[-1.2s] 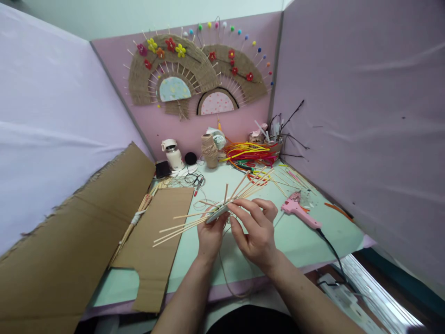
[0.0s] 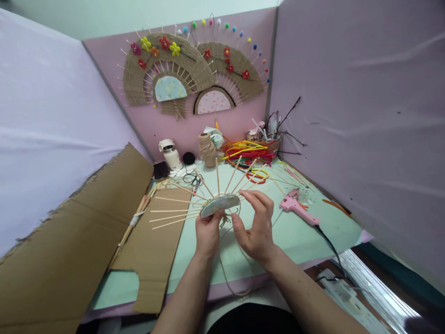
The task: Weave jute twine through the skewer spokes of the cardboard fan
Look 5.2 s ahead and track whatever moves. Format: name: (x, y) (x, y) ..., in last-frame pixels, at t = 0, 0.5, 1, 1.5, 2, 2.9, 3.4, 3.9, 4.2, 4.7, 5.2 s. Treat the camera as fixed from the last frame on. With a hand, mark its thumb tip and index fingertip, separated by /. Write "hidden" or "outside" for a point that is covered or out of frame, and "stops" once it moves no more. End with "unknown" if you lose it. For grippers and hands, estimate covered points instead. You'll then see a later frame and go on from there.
semicircular cardboard fan with skewer spokes: (220, 204) (220, 204) (221, 205) (213, 200) (203, 199) (204, 199) (203, 205) (205, 209) stops
pink hot glue gun: (296, 206) (296, 206) (296, 206) (296, 206) (296, 206) (292, 201) (284, 229) (273, 233) (267, 236) (265, 234) (265, 232)
length of jute twine: (222, 267) (222, 267) (223, 267) (240, 249) stops
left hand: (223, 208)/(221, 204) (224, 207)/(221, 204) (226, 209)/(223, 204) (214, 205)/(212, 201) (205, 200)/(206, 199) (205, 202)/(206, 203) (206, 207)/(207, 205) (208, 209)/(206, 203) stops
right hand: (235, 214)/(243, 192) (232, 216)/(239, 194) (233, 219)/(239, 198) (248, 212)/(253, 205) unknown

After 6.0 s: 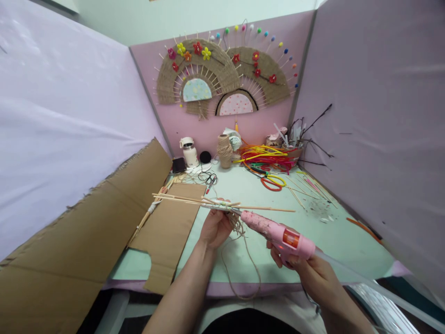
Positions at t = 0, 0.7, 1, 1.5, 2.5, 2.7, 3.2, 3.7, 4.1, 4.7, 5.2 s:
semicircular cardboard fan with skewer spokes: (219, 206) (218, 206) (219, 206) (218, 205) (217, 203) (218, 201) (223, 198) (220, 196) stops
pink hot glue gun: (281, 237) (282, 236) (283, 236) (283, 234) (309, 213) (312, 210) (319, 219) stops

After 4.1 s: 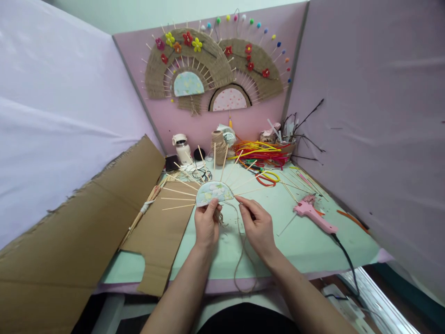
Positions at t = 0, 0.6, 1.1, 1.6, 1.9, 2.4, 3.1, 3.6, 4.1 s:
right hand: (241, 205)/(234, 197) (240, 205)/(233, 198) (238, 208)/(231, 201) (246, 212)/(246, 208) (240, 211)/(242, 194) (240, 212)/(240, 197) (243, 214)/(242, 201) (244, 215)/(243, 205) (246, 215)/(247, 206)

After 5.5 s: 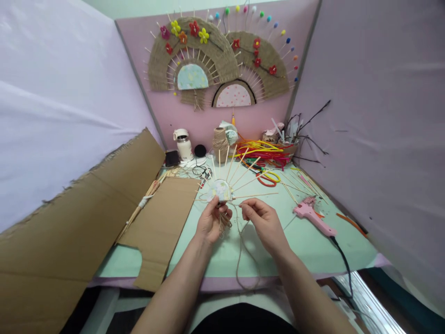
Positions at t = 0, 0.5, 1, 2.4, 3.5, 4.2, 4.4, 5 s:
semicircular cardboard fan with skewer spokes: (219, 191) (222, 194) (229, 196) (244, 186) (231, 188) (227, 190) (224, 190) (217, 187)
length of jute twine: (241, 245) (243, 242) (244, 240) (251, 241) (230, 240) (247, 232) (252, 231) (248, 218)
left hand: (218, 195)/(217, 199) (222, 196)/(220, 201) (227, 199)/(225, 202) (249, 193)/(239, 175) (228, 193)/(232, 183) (228, 194)/(232, 186) (227, 192)/(231, 185) (220, 188)/(222, 182)
right hand: (242, 205)/(241, 210) (244, 194)/(244, 201) (240, 194)/(240, 193) (250, 182)/(249, 188) (241, 191)/(243, 194) (256, 194)/(254, 195) (285, 200)/(287, 194) (312, 209)/(315, 210)

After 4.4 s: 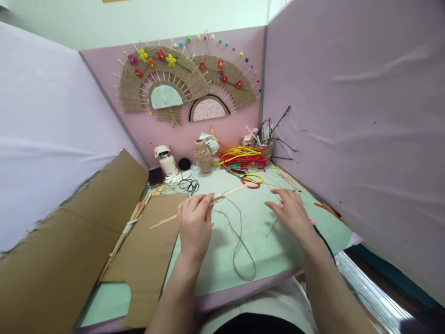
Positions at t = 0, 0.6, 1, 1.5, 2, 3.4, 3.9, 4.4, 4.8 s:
semicircular cardboard fan with skewer spokes: (209, 201) (201, 199) (199, 200) (205, 202) (205, 205) (206, 203) (207, 204) stops
pink hot glue gun: (311, 221) (294, 201) (280, 207) (247, 219) (253, 215) (257, 213) stops
length of jute twine: (240, 238) (235, 225) (243, 231) (218, 250) stops
left hand: (212, 203)/(214, 195) (205, 201)/(206, 194) (200, 201)/(204, 194) (207, 204)/(209, 196) (208, 207)/(211, 199) stops
right hand: (267, 201)/(269, 195) (293, 204)/(296, 204) unknown

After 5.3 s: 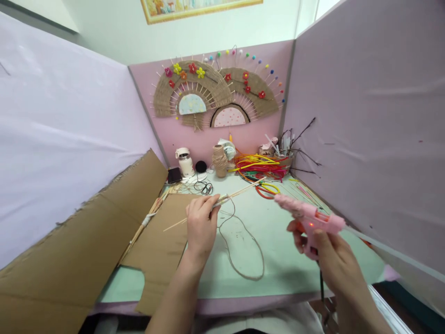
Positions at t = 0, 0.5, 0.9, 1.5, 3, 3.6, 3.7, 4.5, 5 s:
semicircular cardboard fan with skewer spokes: (216, 202) (224, 208) (232, 217) (236, 222) (226, 225) stops
pink hot glue gun: (311, 219) (311, 226) (318, 231) stops
length of jute twine: (240, 225) (245, 227) (237, 243) (249, 251) (239, 254) stops
left hand: (218, 203)/(221, 196) (225, 210)/(228, 200) (230, 221)/(234, 209) (231, 228)/(238, 214) (228, 232)/(217, 221) (227, 235)/(215, 226) (228, 235)/(216, 225) (226, 234)/(215, 228) (226, 236)/(216, 231)
right hand: (310, 224)/(292, 229) (317, 224)/(314, 214) (247, 229)/(250, 219) (259, 223)/(255, 221) (241, 231)/(229, 229) stops

